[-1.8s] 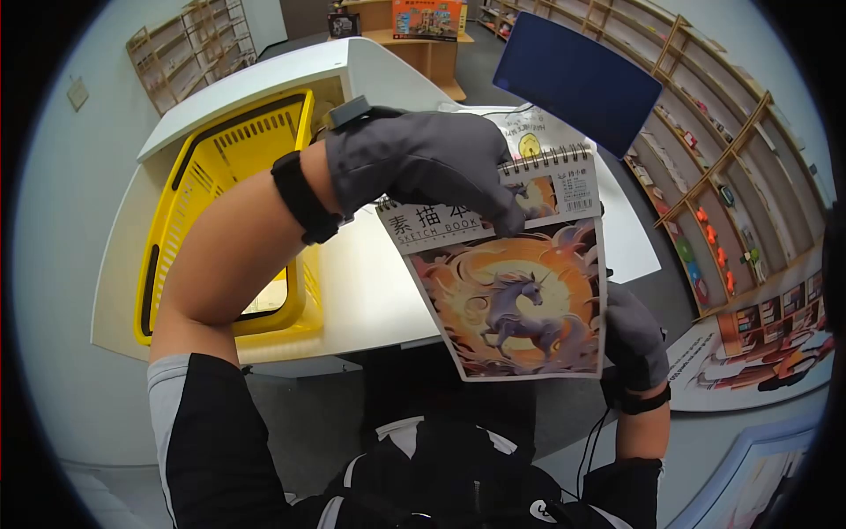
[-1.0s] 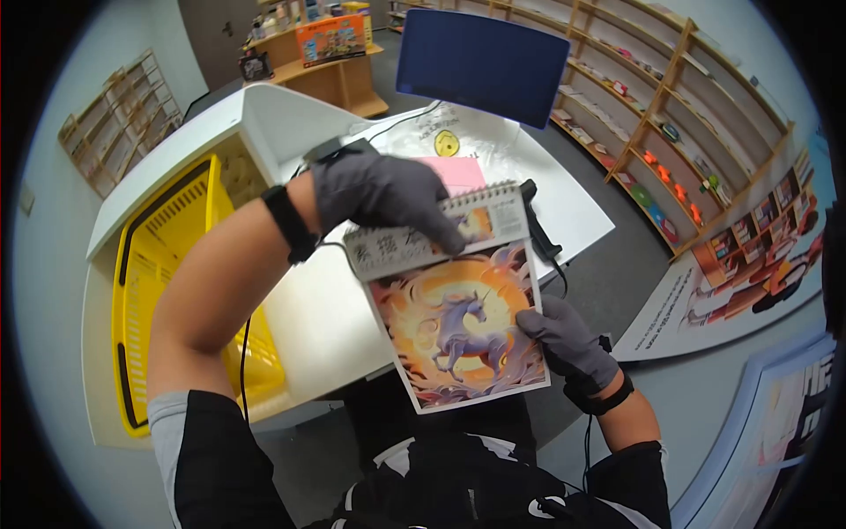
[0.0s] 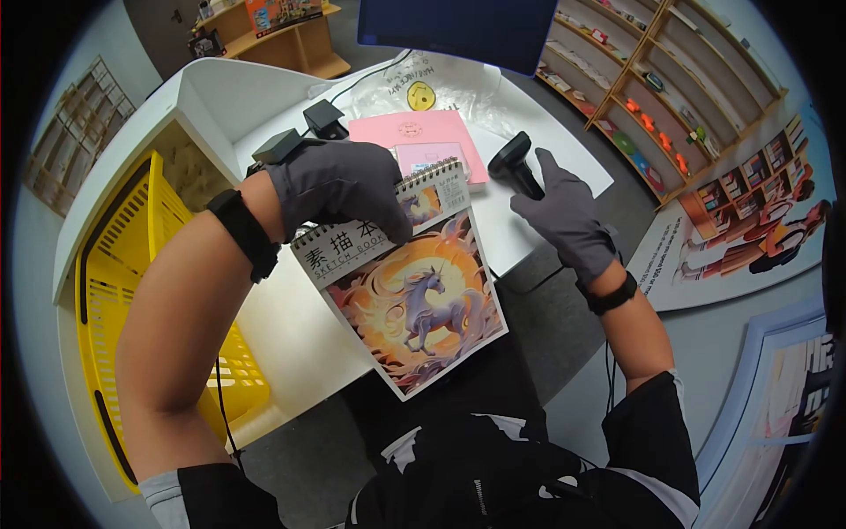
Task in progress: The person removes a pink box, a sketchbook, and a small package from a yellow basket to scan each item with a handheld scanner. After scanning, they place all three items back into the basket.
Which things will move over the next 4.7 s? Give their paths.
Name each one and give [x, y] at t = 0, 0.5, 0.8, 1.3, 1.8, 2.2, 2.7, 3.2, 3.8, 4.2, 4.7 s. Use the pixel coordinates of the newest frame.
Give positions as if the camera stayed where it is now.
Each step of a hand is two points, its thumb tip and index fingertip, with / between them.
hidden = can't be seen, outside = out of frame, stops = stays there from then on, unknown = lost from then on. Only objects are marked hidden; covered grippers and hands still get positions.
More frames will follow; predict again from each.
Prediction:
unicorn spiral sketchbook: [407, 280] [400, 303] [404, 303] [401, 303] [402, 305] [402, 305] [401, 306] [405, 305] [403, 304] [412, 297] hidden
black handheld barcode scanner: [521, 172] [538, 186] [561, 244] [552, 248] [561, 240] [564, 238] [565, 236] [542, 190] [532, 177] stops
left hand: [406, 240]/[386, 212] [402, 256]/[384, 224] stops
right hand: [524, 196]/[543, 153] [531, 222]/[532, 201] [545, 293]/[532, 261] [530, 306]/[516, 273] [540, 298]/[526, 262] [542, 299]/[526, 261] [538, 297]/[522, 262] [549, 218]/[554, 194] [542, 200]/[552, 177] [544, 200]/[556, 168] [542, 200]/[557, 169]

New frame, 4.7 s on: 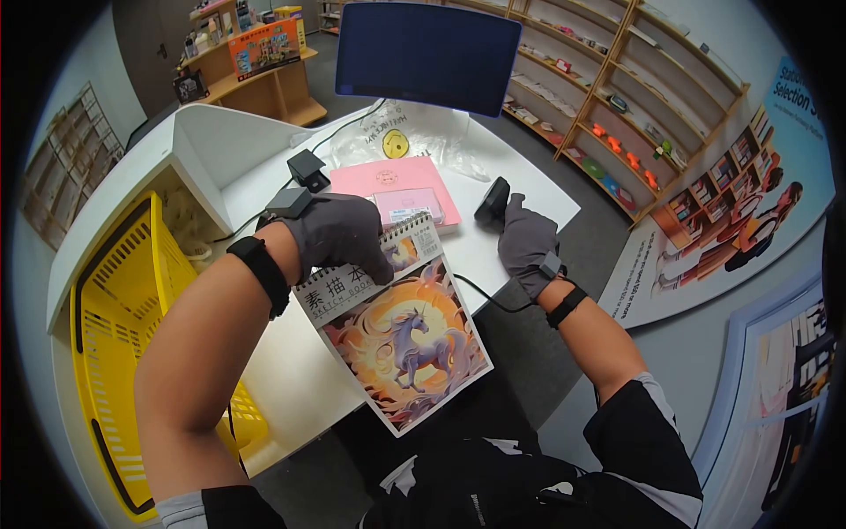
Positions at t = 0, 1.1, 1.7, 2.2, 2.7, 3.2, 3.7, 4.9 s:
unicorn spiral sketchbook: hidden [392, 329] [392, 332] [399, 338] [408, 337] [401, 343] stops
black handheld barcode scanner: [497, 209] [498, 202] [543, 221] stops
right hand: [512, 227]/[523, 197] [495, 226]/[512, 195] [456, 267]/[451, 237] [460, 312]/[455, 315] [434, 300]/[434, 304] [455, 300]/[457, 299] [508, 265]/[508, 286] [502, 249]/[520, 274]

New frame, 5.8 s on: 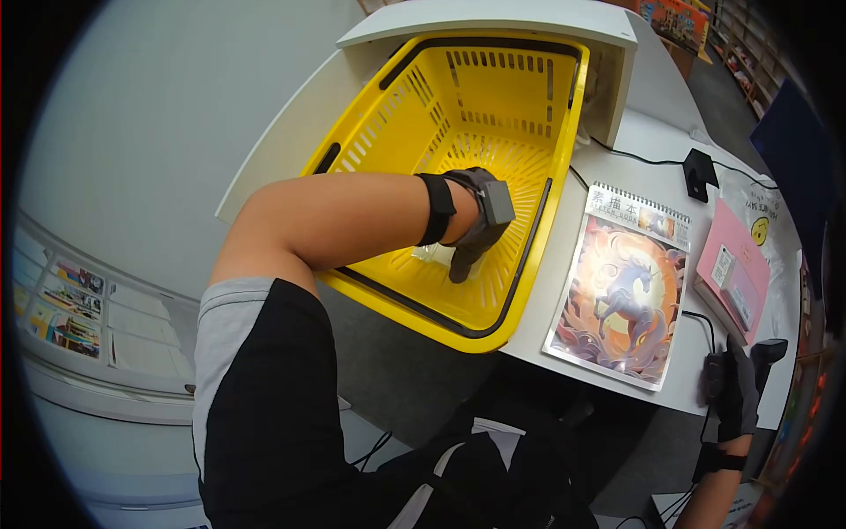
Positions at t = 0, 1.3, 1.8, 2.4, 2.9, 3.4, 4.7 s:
black handheld barcode scanner: [764, 362] [764, 362] [764, 362] [764, 362] [764, 362] [764, 362] [727, 427]
small pale green package: [434, 251] [467, 164] hidden [768, 413] [731, 396] [717, 395] [732, 337]
left hand: [452, 277]/[468, 242] [476, 174]/[458, 146] [765, 219]/[762, 141] [747, 401]/[800, 387] [733, 410]/[735, 381] [733, 397]/[725, 368] [742, 317]/[735, 288]
right hand: [735, 335]/[730, 369] [737, 336]/[722, 362] [741, 340]/[714, 362] [779, 381]/[759, 341] [712, 408]/[715, 392] [719, 414]/[727, 393] [710, 459]/[724, 421]

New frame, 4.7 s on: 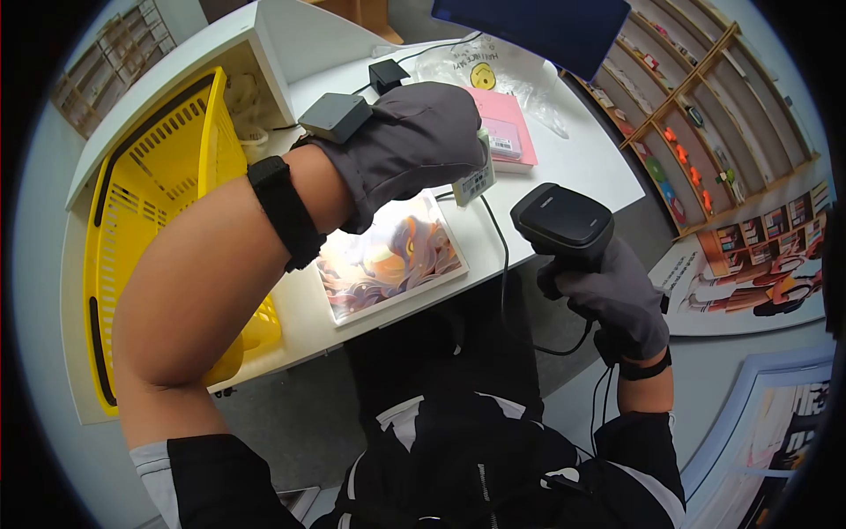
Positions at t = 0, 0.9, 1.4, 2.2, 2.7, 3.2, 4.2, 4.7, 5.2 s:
black handheld barcode scanner: [568, 238] [566, 238] [566, 236] [570, 169] [568, 161] stops
small pale green package: [473, 175] [470, 173] [470, 172] [413, 219] [407, 227] [401, 235] [460, 213] [466, 211] [471, 208]
left hand: [473, 152]/[450, 136] [465, 154]/[448, 138] [464, 152]/[444, 138] [416, 180]/[408, 170] [419, 193]/[413, 187] [416, 194]/[411, 187] [462, 188]/[456, 179] [473, 194]/[461, 179] [479, 191]/[479, 171]
right hand: [564, 279]/[549, 240] [564, 286]/[543, 239] [562, 281]/[543, 240] [577, 186]/[591, 165] [573, 181]/[588, 160] [574, 180]/[586, 163] [574, 176]/[582, 164] [576, 179]/[584, 161] [575, 180]/[589, 156]

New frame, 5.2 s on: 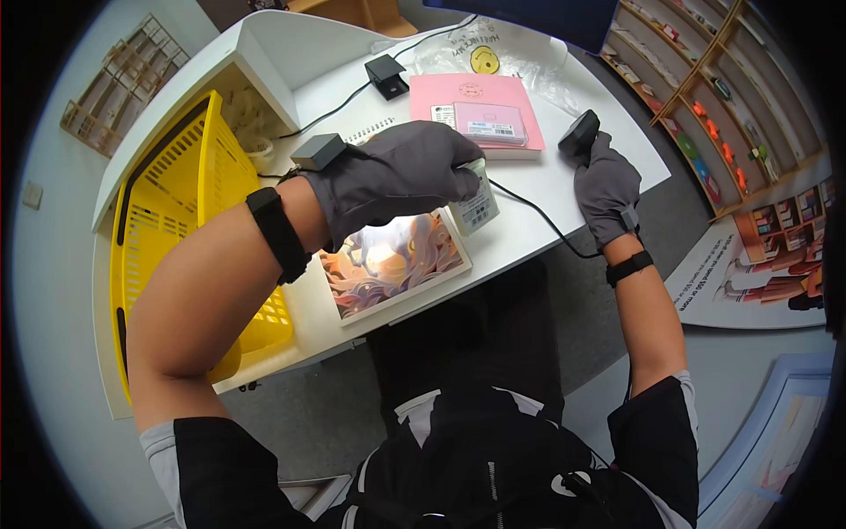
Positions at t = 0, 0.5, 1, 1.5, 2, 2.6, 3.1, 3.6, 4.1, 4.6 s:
unicorn spiral sketchbook: [383, 231] [383, 231] [383, 231] [383, 231] [383, 231] [383, 231] [371, 221] [367, 251] [384, 266] [371, 243]
left hand: [469, 186]/[472, 163] [447, 196]/[462, 154] [448, 175]/[439, 137] [379, 159]/[357, 128] [377, 161]/[336, 142] [406, 116]/[367, 117] [394, 127]/[374, 124] [354, 140]/[344, 140] [428, 167]/[393, 158] [411, 312]/[379, 249]
right hand: [589, 163]/[604, 136] [589, 163]/[599, 140] [588, 158]/[595, 139] [586, 156]/[595, 134] [584, 154]/[594, 132] [581, 156]/[591, 130] [572, 150]/[585, 131] [578, 148]/[591, 135] [584, 156]/[590, 137] [580, 148]/[584, 135]

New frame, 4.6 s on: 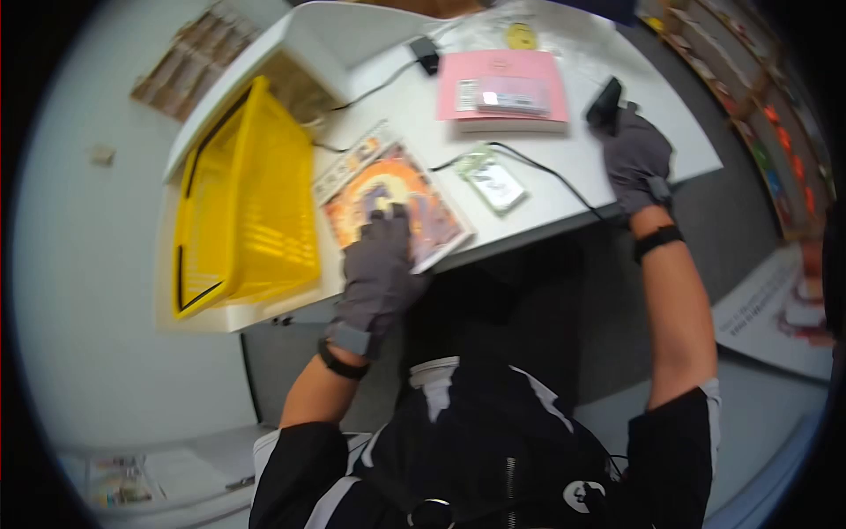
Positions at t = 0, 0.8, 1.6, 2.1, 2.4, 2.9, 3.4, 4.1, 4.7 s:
unicorn spiral sketchbook: [390, 201] [356, 185] [391, 218] [363, 218] [348, 206] [345, 212] [348, 211] [393, 237] [322, 216]
black handheld barcode scanner: [607, 110] [608, 109] [606, 108] [606, 109] [606, 109] [604, 111] [614, 122] [619, 145] [619, 145]
left hand: [422, 269]/[396, 207] [348, 243]/[344, 205] [418, 267]/[413, 224] [363, 255]/[350, 220] [331, 244]/[305, 226] [307, 271]/[281, 228] [289, 275]/[275, 225] [328, 290]/[320, 238] [184, 222]/[194, 177]
right hand: [615, 122]/[621, 110] [608, 121]/[619, 117] [613, 125]/[622, 113] [612, 126]/[620, 112] [612, 126]/[622, 113] [610, 132]/[627, 115] [629, 116]/[649, 103] [491, 207]/[476, 168] [481, 239]/[467, 178]

